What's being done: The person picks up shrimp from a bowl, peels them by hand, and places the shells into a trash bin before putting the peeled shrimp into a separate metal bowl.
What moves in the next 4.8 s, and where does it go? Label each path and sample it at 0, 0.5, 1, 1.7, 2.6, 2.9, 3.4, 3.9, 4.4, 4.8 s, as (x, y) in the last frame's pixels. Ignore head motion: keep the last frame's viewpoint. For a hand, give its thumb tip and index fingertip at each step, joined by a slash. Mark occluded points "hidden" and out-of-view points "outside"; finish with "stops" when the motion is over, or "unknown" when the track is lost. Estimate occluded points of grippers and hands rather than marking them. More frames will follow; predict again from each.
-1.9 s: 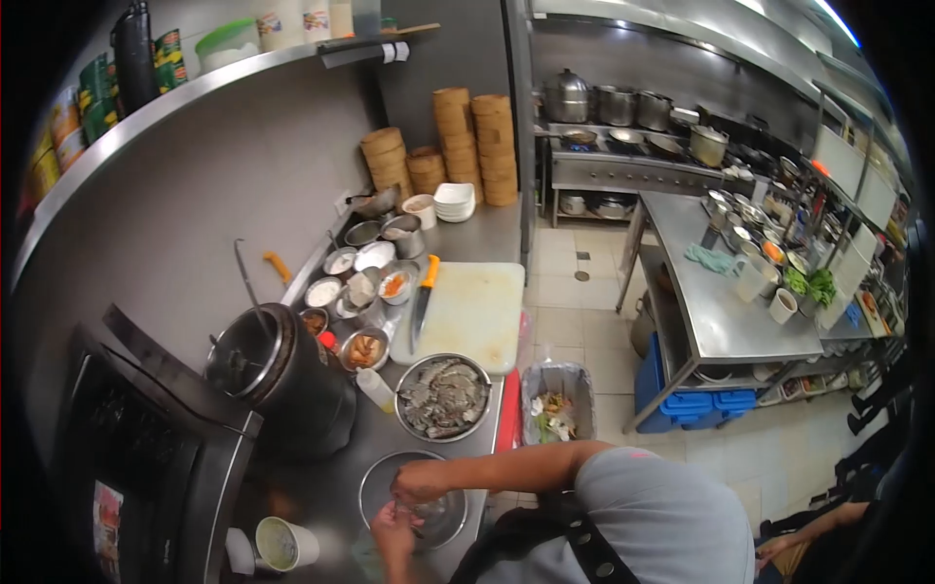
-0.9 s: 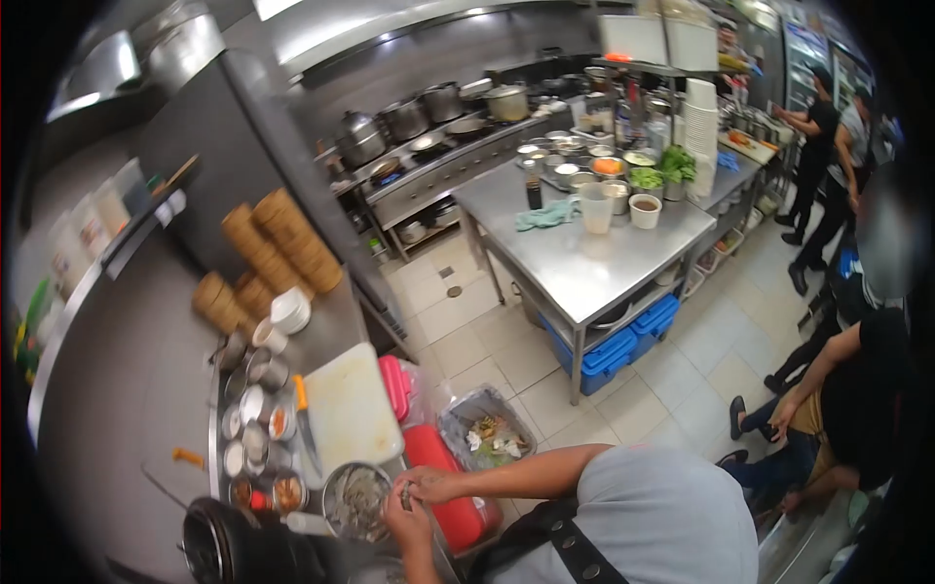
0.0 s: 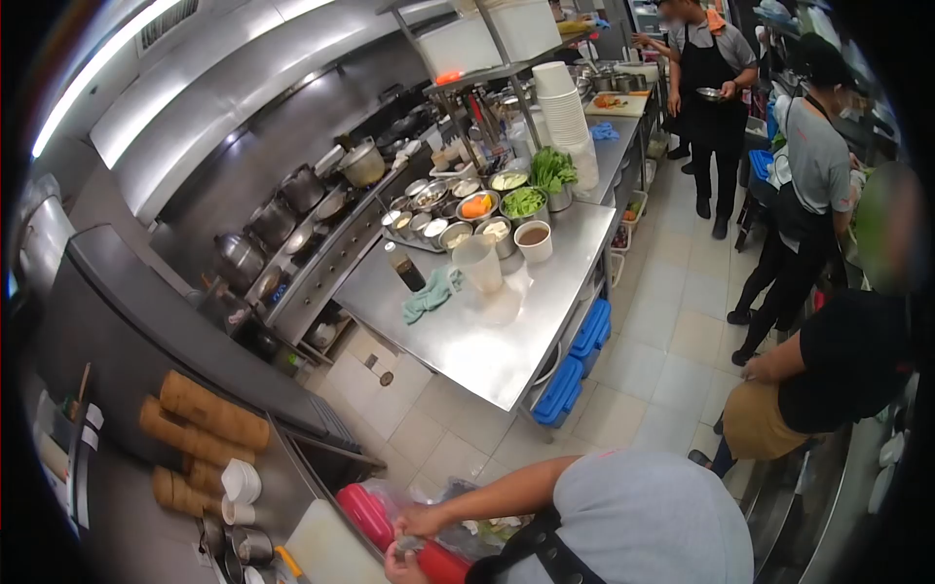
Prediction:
raw grey shrimp: (405, 546) (386, 542) (391, 545) (396, 557) (384, 560) (386, 559) (381, 553) (388, 558) (384, 550) (380, 563)
left hand: (407, 551)/(405, 542) (390, 543)/(388, 536) (389, 544)/(387, 543) (388, 559)/(386, 555) (391, 559)/(391, 556) (394, 557)/(394, 556) (376, 559)/(374, 558) (392, 555)/(396, 552) (388, 558)/(385, 553) (387, 566)/(388, 560)
right hand: (407, 534)/(403, 538) (397, 542)/(398, 545) (391, 544)/(401, 545) (429, 543)/(418, 536) (401, 560)/(395, 551) (402, 556)/(398, 549) (388, 547)/(394, 547) (392, 557)/(392, 554) (391, 557)/(397, 553) (397, 554)/(401, 555)

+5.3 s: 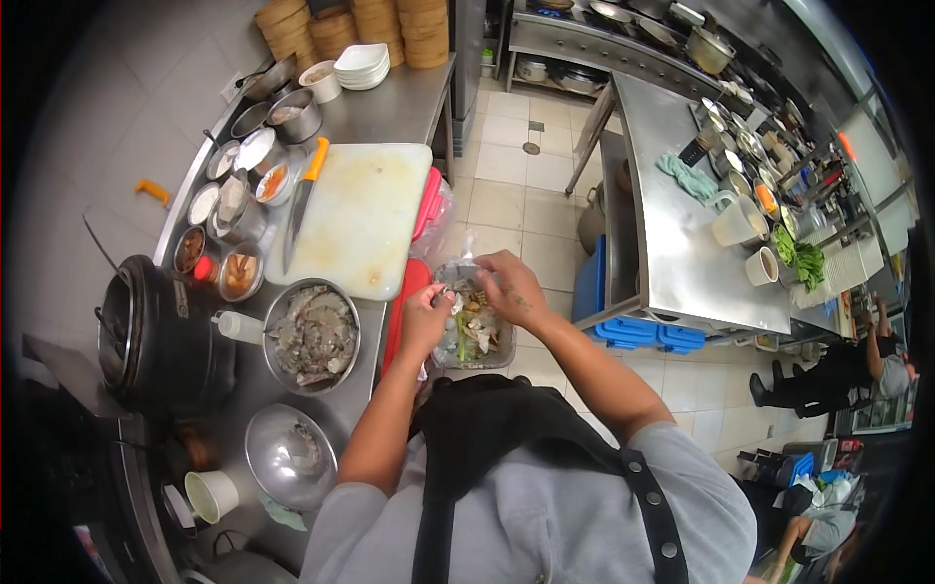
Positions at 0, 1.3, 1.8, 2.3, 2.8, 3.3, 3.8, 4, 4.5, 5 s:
raw grey shrimp: (451, 295) (461, 333) (281, 454) (277, 458) hidden hidden hidden hidden hidden hidden
raw grey shrimp: hidden hidden hidden (313, 343) (352, 332) (450, 326) (451, 344) (445, 337) stops
left hand: (449, 291)/(451, 290) (467, 348)/(463, 338) (280, 456)/(274, 455) (308, 417)/(303, 407) (338, 341)/(350, 338) (444, 314)/(455, 320) (455, 331)/(458, 331) (443, 337)/(447, 327) (435, 335)/(443, 328) (432, 338)/(437, 326)
right hand: (481, 273)/(482, 259) (485, 317)/(494, 325) (450, 310)/(452, 308) (316, 356)/(319, 340) (346, 330)/(346, 331) (460, 336)/(460, 322) (461, 338)/(466, 339) (450, 340)/(456, 338) (440, 342)/(446, 337) (444, 326)/(437, 321)

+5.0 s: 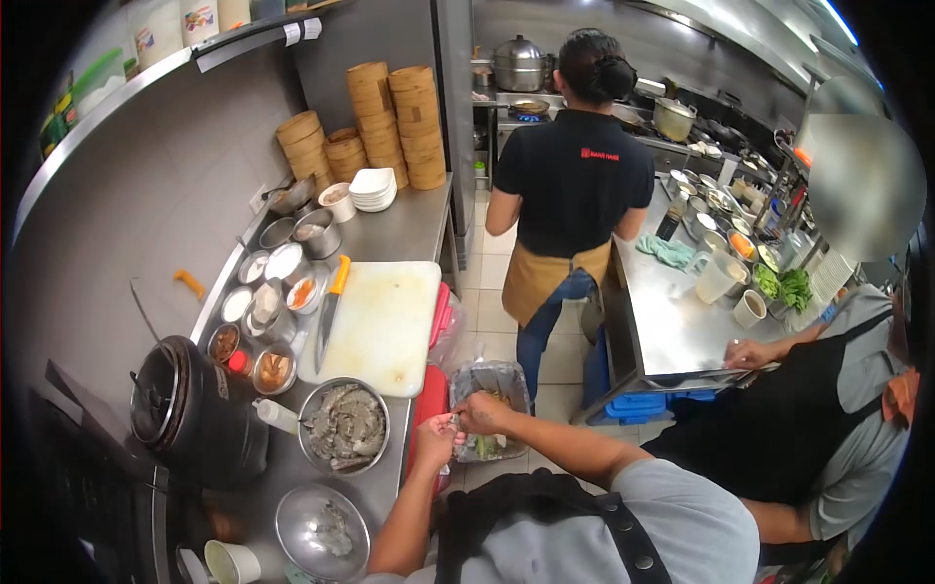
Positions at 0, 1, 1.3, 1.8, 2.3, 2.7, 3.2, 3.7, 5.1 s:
raw grey shrimp: (457, 422) (453, 415) (437, 410) (381, 393) (443, 405) (483, 404) (478, 388) (458, 387) (476, 405)
left hand: (452, 423)/(456, 413) (458, 416)/(455, 401) (442, 411)/(438, 397) (387, 393)/(379, 380) (448, 406)/(447, 395) (486, 400)/(481, 387) (476, 383)/(466, 380) (459, 385)/(460, 385) (483, 393)/(484, 396)
right hand: (462, 411)/(456, 409) (461, 406)/(453, 408) (442, 402)/(432, 406) (393, 382)/(382, 383) (460, 398)/(447, 399) (494, 388)/(486, 390) (490, 391)/(486, 391) (488, 395)/(488, 401) (491, 409)/(495, 406)

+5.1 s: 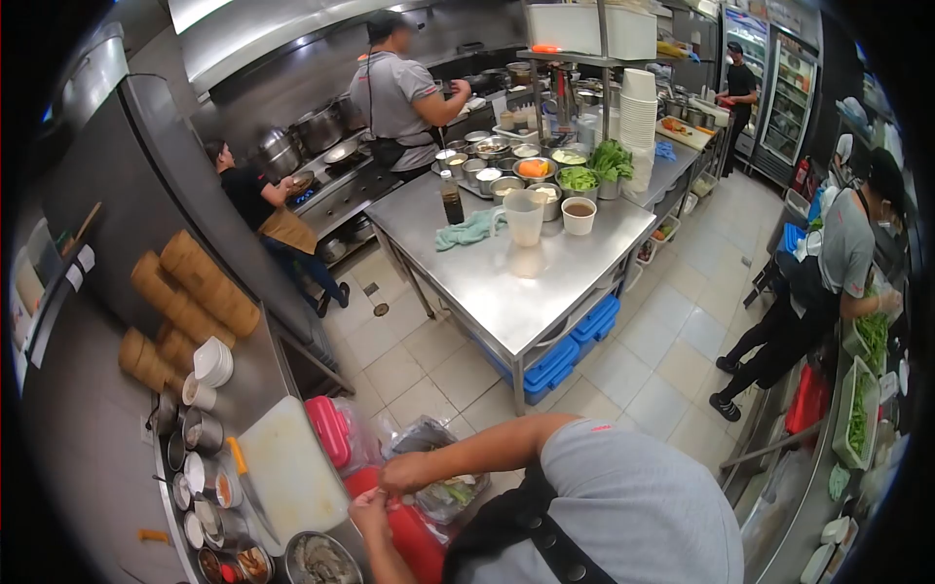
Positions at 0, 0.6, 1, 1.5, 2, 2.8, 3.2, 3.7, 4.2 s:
raw grey shrimp: (383, 495) (382, 480) (376, 470) (374, 471) (358, 474) (368, 474) (345, 481) (365, 493) (379, 494)
left hand: (381, 482)/(385, 483) (379, 474)/(376, 470) (375, 461)/(385, 461) (369, 468)/(377, 463) (366, 475)/(364, 468) (366, 479)/(370, 474) (346, 488)/(350, 484) (364, 490)/(367, 490) (381, 493)/(375, 490)
right hand: (394, 492)/(396, 486) (390, 473)/(392, 477) (388, 468)/(393, 465) (379, 465)/(379, 461) (366, 474)/(370, 474) (373, 470)/(374, 473) (383, 467)/(390, 467) (363, 458)/(361, 456) (386, 488)/(389, 483)

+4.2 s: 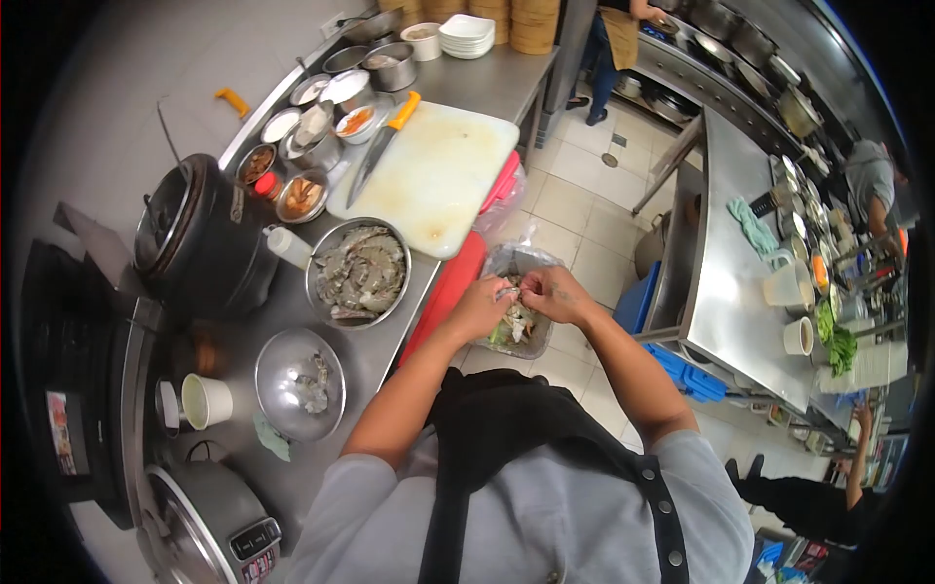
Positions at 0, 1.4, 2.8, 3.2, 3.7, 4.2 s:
raw grey shrimp: (511, 291) (294, 370) hidden hidden hidden hidden
raw grey shrimp: hidden hidden (468, 295) (497, 289) (503, 303) (506, 308)
left hand: (516, 292)/(510, 282) (296, 369)/(286, 359) (461, 297)/(462, 284) (498, 290)/(506, 295) (507, 296)/(510, 308) (509, 295)/(513, 305)
right hand: (526, 296)/(531, 294) (388, 266)/(395, 256) (473, 281)/(475, 286) (506, 297)/(510, 285) (506, 304)/(512, 299) (512, 314)/(518, 305)

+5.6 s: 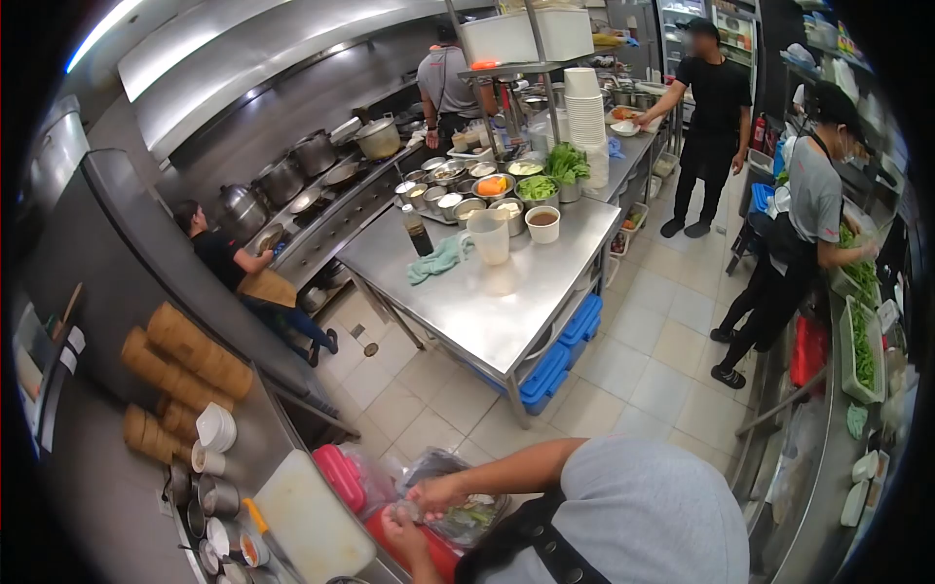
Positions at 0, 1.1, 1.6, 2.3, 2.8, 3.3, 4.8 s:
raw grey shrimp: (406, 510) (392, 522) (403, 528) (414, 529) (416, 530) (378, 513) (363, 527)
left hand: (401, 506)/(398, 504) (381, 521)/(390, 523) (398, 519)/(402, 521) (404, 523)/(410, 522) (407, 522)/(409, 523) (371, 518)/(370, 517) (365, 530)/(369, 525)
right hand: (416, 511)/(410, 513) (414, 512)/(421, 512) (413, 526)/(416, 523) (423, 529)/(420, 523) (419, 522)/(421, 519) (385, 501)/(389, 500) (397, 508)/(395, 494)

